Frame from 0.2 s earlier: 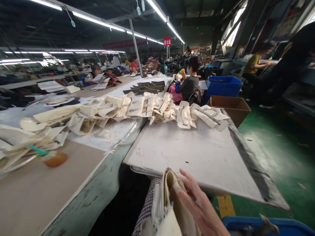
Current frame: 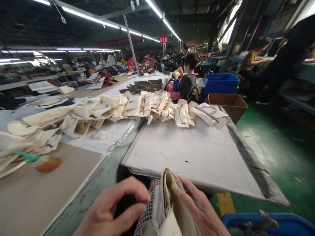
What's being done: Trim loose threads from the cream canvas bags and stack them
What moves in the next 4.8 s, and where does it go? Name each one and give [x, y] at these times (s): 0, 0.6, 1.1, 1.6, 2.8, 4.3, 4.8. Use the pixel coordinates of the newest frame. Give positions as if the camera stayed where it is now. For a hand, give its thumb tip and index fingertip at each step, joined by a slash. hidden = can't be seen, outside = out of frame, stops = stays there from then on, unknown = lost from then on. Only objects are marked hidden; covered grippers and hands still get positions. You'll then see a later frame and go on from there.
cream canvas bag: [170, 206] [167, 205] [169, 207] [173, 208] [178, 203] outside outside
left hand: [148, 197]/[151, 191] [168, 185]/[170, 181] [170, 184]/[169, 187] [174, 180]/[170, 186] [173, 173]/[172, 178] [183, 186]/[187, 191] [184, 182]/[189, 190]
right hand: [180, 192]/[173, 178] [180, 186]/[170, 178] [179, 181]/[171, 177] [181, 180]/[173, 177] [185, 179]/[173, 175] outside/[193, 227] outside/[197, 222]

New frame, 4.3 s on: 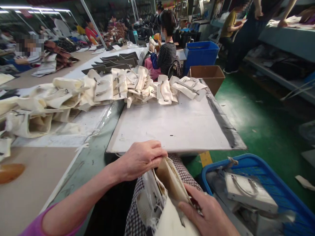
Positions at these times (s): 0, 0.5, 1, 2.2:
cream canvas bag: [166, 200] [169, 200] [165, 185] [160, 182]
right hand: [181, 203]/[174, 185] [187, 192]/[176, 182] [173, 177]/[169, 170] [182, 163]/[177, 163]

